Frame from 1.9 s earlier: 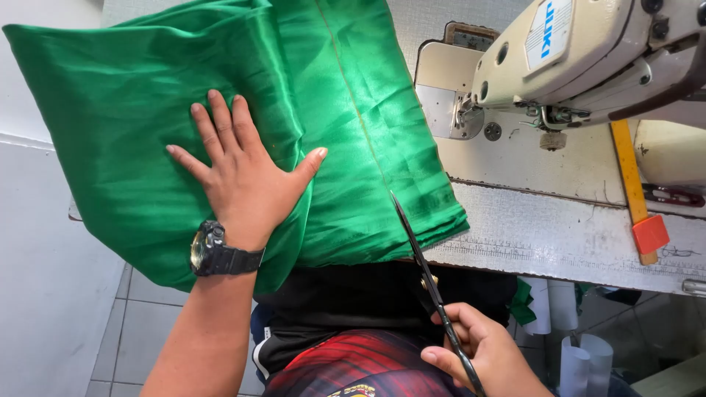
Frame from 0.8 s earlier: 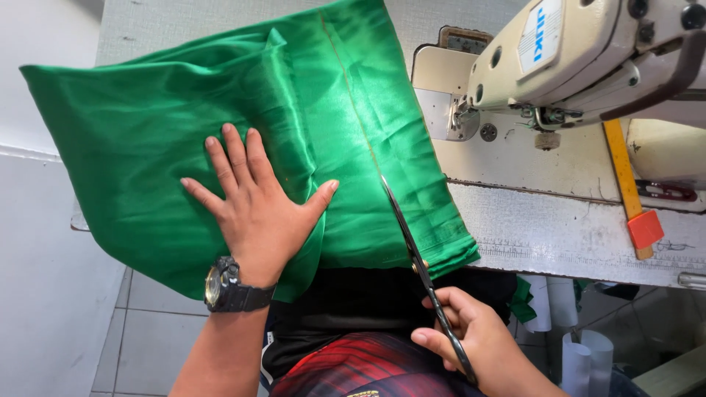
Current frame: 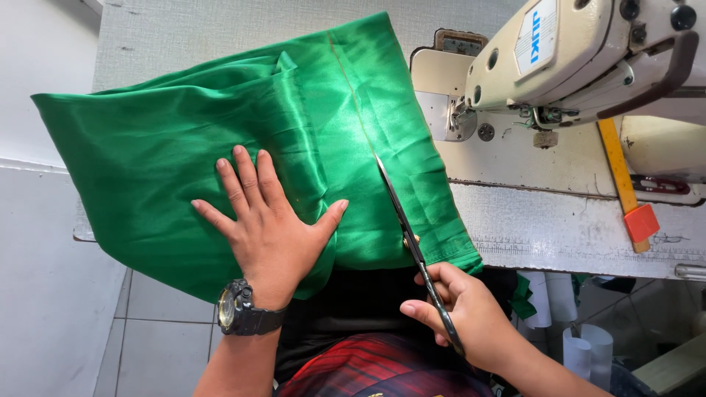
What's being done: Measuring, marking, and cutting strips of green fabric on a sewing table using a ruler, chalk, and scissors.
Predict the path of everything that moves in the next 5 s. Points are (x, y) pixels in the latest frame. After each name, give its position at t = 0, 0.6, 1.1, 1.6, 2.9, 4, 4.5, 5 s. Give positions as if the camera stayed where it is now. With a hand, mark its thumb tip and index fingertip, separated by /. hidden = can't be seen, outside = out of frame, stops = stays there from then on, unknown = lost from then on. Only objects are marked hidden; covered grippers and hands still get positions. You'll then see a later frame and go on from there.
folded green satin fabric: (248, 160) (250, 161) (251, 159) (253, 158) (244, 167) (218, 102) (250, 30) (248, 83)
black tailor's scissors: (416, 249) (408, 225) (398, 200) (388, 171) (375, 133) (452, 218) (579, 201) (583, 195)
left hand: (345, 205)/(259, 152) (346, 204)/(259, 153) (347, 205)/(258, 152) (348, 204)/(262, 152) (346, 206)/(258, 154) (315, 105)/(238, 36) (354, 16)/outside (444, 230)/(433, 216)
right hand: (403, 306)/(416, 291) (396, 283)/(416, 274) (385, 253)/(407, 248) (372, 220)/(399, 222) (357, 178)/(396, 178) (456, 283)/(452, 246) (550, 250)/(585, 199) (441, 306)/(431, 292)

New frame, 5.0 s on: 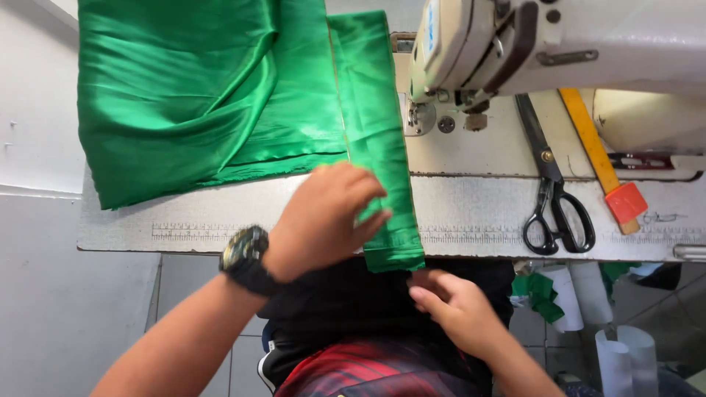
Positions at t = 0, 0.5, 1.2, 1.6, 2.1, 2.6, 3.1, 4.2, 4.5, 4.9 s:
green satin strip: (375, 141) (387, 181) (403, 234) (403, 239) (414, 256) (389, 195) (377, 209) (369, 192) stops
left hand: (390, 213)/(379, 201) (420, 317)/(418, 305) (444, 364)/(449, 356) (445, 376)/(440, 367) (254, 296)/(242, 298) outside (93, 219)/(96, 213) (60, 199)/(48, 198) (68, 199)/(55, 196) (72, 198)/(58, 196)
right hand: (413, 294)/(407, 282) (429, 300)/(424, 294) (451, 341)/(447, 328) (453, 345)/(434, 332) (618, 324)/(605, 336) outside (682, 244)/(663, 239) (647, 241)/(659, 241) (648, 239)/(656, 236) (649, 238)/(655, 236)

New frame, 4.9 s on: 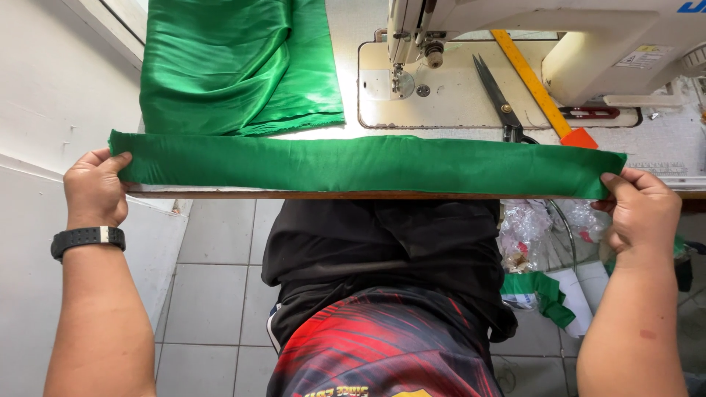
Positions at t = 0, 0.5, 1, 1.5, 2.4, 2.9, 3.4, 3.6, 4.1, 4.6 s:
green satin strip: (367, 163) (364, 162) (365, 165) (362, 162) (320, 154) (323, 156) (320, 152) (321, 145) (280, 154) (272, 163)
left hand: (127, 153)/(117, 151) (127, 154)/(119, 151) (129, 152)/(119, 151) (128, 149)/(120, 150) (26, 75)/(20, 87) (26, 82)/(28, 104) (8, 79)/(12, 89) (14, 76)/(16, 87) (39, 79)/(42, 82) (17, 81)/(17, 89)
right hand: (607, 174)/(612, 172) (608, 174)/(613, 171) (608, 167)/(613, 173) (611, 166)/(607, 180) (422, 158)/(425, 154) (424, 152)/(423, 151) (431, 150)/(430, 153) (435, 148)/(428, 143) (422, 178)/(423, 168) (428, 183)/(430, 189)

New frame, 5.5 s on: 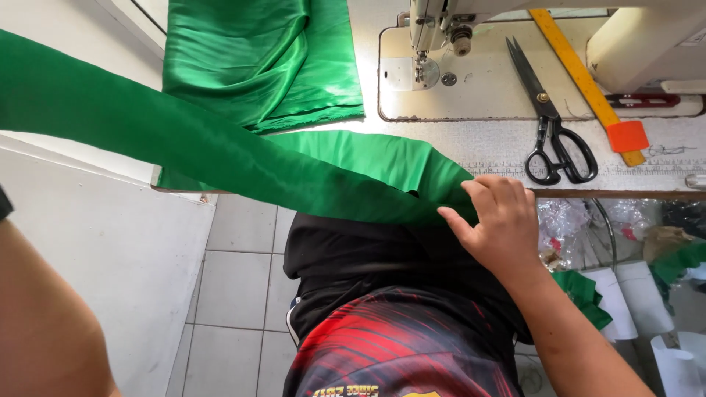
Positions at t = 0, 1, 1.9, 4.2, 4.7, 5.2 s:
green satin strip: (270, 171) (356, 167) (289, 215) hidden (630, 288) (681, 281)
left hand: outside/(18, 53) (196, 157)/(189, 161) (20, 124)/(66, 128) unknown
right hand: (443, 210)/(466, 184) (527, 138)/(526, 134) (575, 218)/(561, 215) unknown

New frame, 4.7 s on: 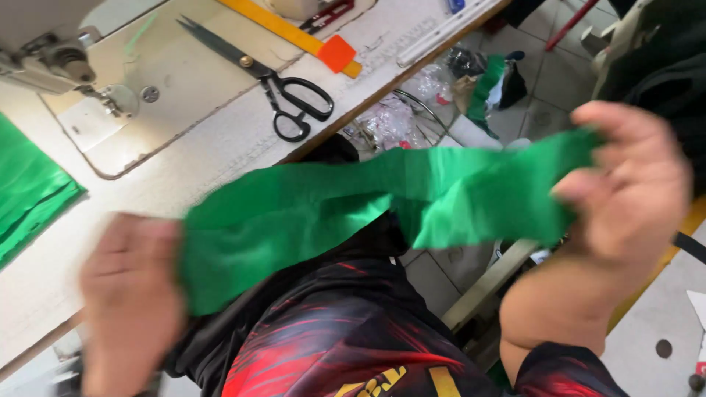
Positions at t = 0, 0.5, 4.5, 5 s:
green satin strip: (381, 204) (424, 159) hidden hidden
orange-red tailor's chalk: (336, 53) (336, 53) (336, 53) (337, 17)
left hand: (156, 238)/(162, 236) (317, 241)/(317, 210) outside outside
right hand: (545, 184)/(570, 142) (486, 161)/(475, 143) (370, 60)/(369, 41) (351, 24)/(336, 11)

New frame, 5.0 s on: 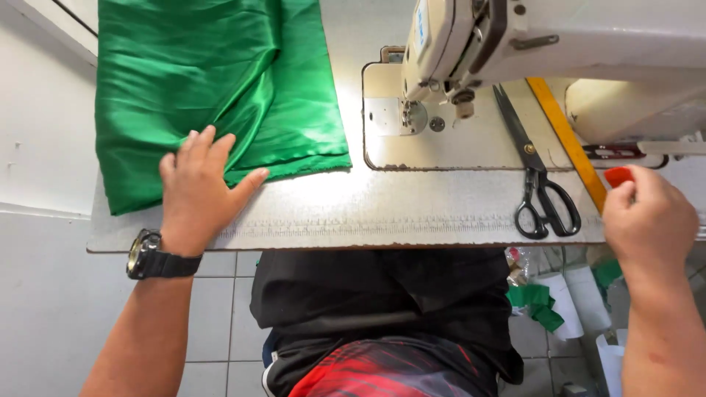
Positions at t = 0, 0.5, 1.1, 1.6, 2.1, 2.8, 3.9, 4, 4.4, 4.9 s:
folded green satin fabric: (218, 94) (218, 94) (232, 97) (234, 114) (228, 113) hidden (226, 98) stops
orange-red tailor's chalk: (618, 176) (369, 218) (303, 189) (303, 196) (306, 200) (311, 207) (313, 207) (320, 210) (599, 212) (619, 204)
left hand: (260, 173)/(229, 137) (289, 44)/(277, 20) (312, 0)/outside (316, 14)/outside (319, 5)/outside unknown
right hand: (631, 192)/(622, 173) (358, 226)/(365, 221) (299, 196)/(316, 195) (301, 205)/(313, 203) (302, 209)/(317, 209) (306, 218)/(326, 219) (309, 219)/(333, 219) (317, 223)/(339, 222) (583, 205)/(568, 198) (619, 198)/(612, 190)

